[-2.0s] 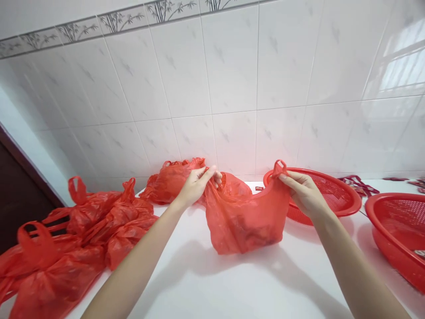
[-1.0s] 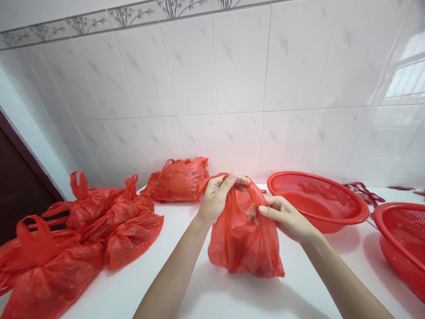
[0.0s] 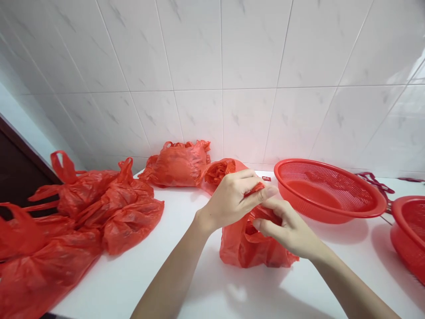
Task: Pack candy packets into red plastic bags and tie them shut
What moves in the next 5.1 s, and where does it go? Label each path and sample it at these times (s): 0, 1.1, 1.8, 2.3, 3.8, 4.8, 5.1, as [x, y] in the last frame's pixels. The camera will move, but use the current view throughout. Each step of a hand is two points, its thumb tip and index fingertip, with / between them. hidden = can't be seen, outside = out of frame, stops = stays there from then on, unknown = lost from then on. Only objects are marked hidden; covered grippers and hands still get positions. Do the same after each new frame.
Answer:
red plastic bag filled with candy: [256, 241] [267, 240] [270, 243] [260, 238] [255, 240] [262, 245] [256, 248]
left hand: [283, 192]/[268, 204] [265, 203]/[281, 206] [273, 213]/[277, 186] [269, 202]/[279, 187] [269, 181]/[265, 172] [267, 190]/[270, 192] [272, 189]/[269, 190]
right hand: [252, 220]/[255, 224] [271, 185]/[266, 197] [273, 199]/[272, 215] [275, 207]/[268, 204] [271, 197]/[276, 199] [282, 213]/[282, 205] [272, 204]/[276, 206]

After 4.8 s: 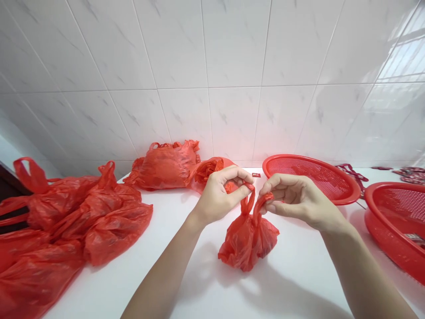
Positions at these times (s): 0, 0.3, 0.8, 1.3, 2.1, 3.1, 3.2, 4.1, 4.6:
red plastic bag filled with candy: [248, 239] [242, 243] [253, 244] [247, 238] [251, 240] [250, 239] [248, 237] [242, 248] [246, 258]
left hand: [252, 186]/[255, 188] [257, 185]/[254, 186] [261, 185]/[259, 189] [268, 193]/[253, 187] [267, 205]/[271, 186] [214, 160]/[207, 150] [219, 162]/[212, 150] [230, 167]/[224, 151] [220, 165]/[216, 146]
right hand: [265, 207]/[266, 199] [256, 199]/[261, 200] [255, 195]/[262, 195] [259, 191]/[259, 189] [267, 191]/[265, 191] [240, 224]/[239, 219] [238, 225]/[237, 214] [231, 225]/[242, 231] [231, 223]/[242, 233]

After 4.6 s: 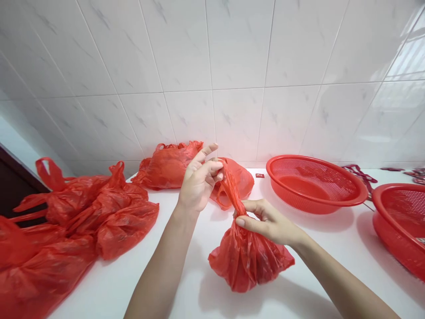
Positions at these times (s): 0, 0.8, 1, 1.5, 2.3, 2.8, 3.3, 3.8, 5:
red plastic bag filled with candy: [250, 255] [200, 211] [133, 193] [79, 213] stops
open red bag stuffed with spare bags: [236, 183] [236, 183] [236, 183] [236, 183] [229, 178] [234, 177] [242, 176] [251, 163] [251, 163]
empty red plastic bag: hidden hidden hidden hidden hidden hidden hidden [226, 180] [278, 198]
left hand: [224, 164]/[220, 147] [150, 147]/[137, 136] [86, 156]/[65, 147] [142, 155]/[110, 141] [232, 185]/[239, 181] [247, 186]/[249, 176] [242, 174]/[241, 163] [211, 159]/[207, 151] [230, 192]/[239, 180]
right hand: [235, 220]/[246, 231] [234, 215]/[228, 188] [229, 229]/[221, 217] [238, 259]/[232, 256] [236, 259]/[227, 256] [252, 229]/[241, 210] [252, 227]/[245, 200] unknown

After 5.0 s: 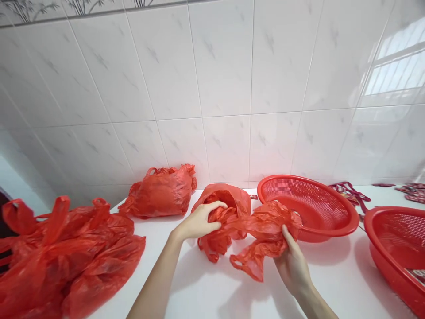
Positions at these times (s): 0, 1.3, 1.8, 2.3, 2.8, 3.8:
open red bag stuffed with spare bags: [224, 200] [219, 212] [222, 194] [223, 195] [226, 189] [224, 191]
empty red plastic bag: [269, 230] [276, 238] [271, 238] [268, 239] [264, 238] [258, 245]
crumpled wad of red plastic bags: [216, 236] [213, 258] [227, 210] [215, 225] [223, 194] [224, 195]
left hand: [218, 225]/[229, 209] [210, 246]/[218, 238] [232, 214]/[224, 196] [209, 222]/[219, 211] [236, 190]/[231, 182] [229, 199]/[235, 195]
right hand: [282, 223]/[276, 215] [287, 225]/[281, 218] [282, 226]/[277, 219] [277, 229]/[270, 224] [271, 230]/[265, 231] [263, 243]/[259, 244]

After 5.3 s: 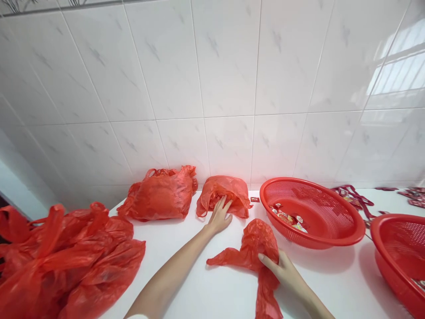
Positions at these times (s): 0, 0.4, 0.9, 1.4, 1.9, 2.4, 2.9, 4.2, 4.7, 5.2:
empty red plastic bag: [258, 250] [258, 244] [253, 238] [257, 239] [247, 238] [248, 244] [243, 237] [235, 215] [230, 212] [217, 208]
left hand: [228, 214]/[232, 200] [242, 263]/[247, 237] [237, 245]/[244, 235] [231, 237]/[227, 226] [227, 242]/[230, 242] [226, 248]/[234, 242] [236, 257]/[242, 240] [226, 228]/[232, 219] [226, 221]/[228, 218] [211, 204]/[214, 208]
right hand: [258, 251]/[258, 257] [260, 252]/[258, 251] [261, 248]/[256, 232] [270, 241]/[269, 237] [265, 247]/[269, 230] [264, 252]/[255, 237] [254, 261]/[251, 237] [242, 229]/[237, 221] [236, 233]/[233, 231] [239, 219]/[242, 224]

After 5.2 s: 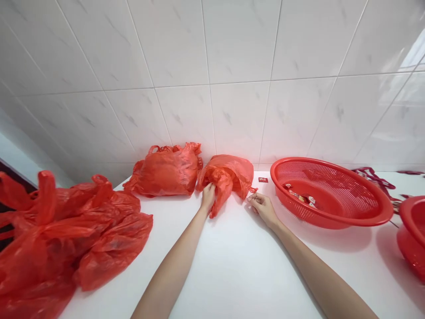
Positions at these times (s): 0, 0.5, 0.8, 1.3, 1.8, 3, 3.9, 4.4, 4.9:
empty red plastic bag: [223, 187] [225, 188] [237, 194] [237, 200] [244, 201] [239, 201] [242, 211] [242, 215] [225, 208]
left hand: [217, 183]/[220, 188] [216, 184]/[220, 188] [222, 193]/[226, 194] [223, 211]/[229, 203] [225, 210]/[226, 208] [222, 210]/[223, 202] [225, 216]/[223, 199] [228, 216]/[237, 210] unknown
right hand: [247, 198]/[250, 203] [249, 195]/[252, 205] [242, 205]/[251, 201] [256, 210]/[253, 200] [264, 199]/[266, 194] [250, 203]/[252, 202] [257, 204]/[253, 193] [265, 202]/[250, 192] [233, 227]/[226, 236]

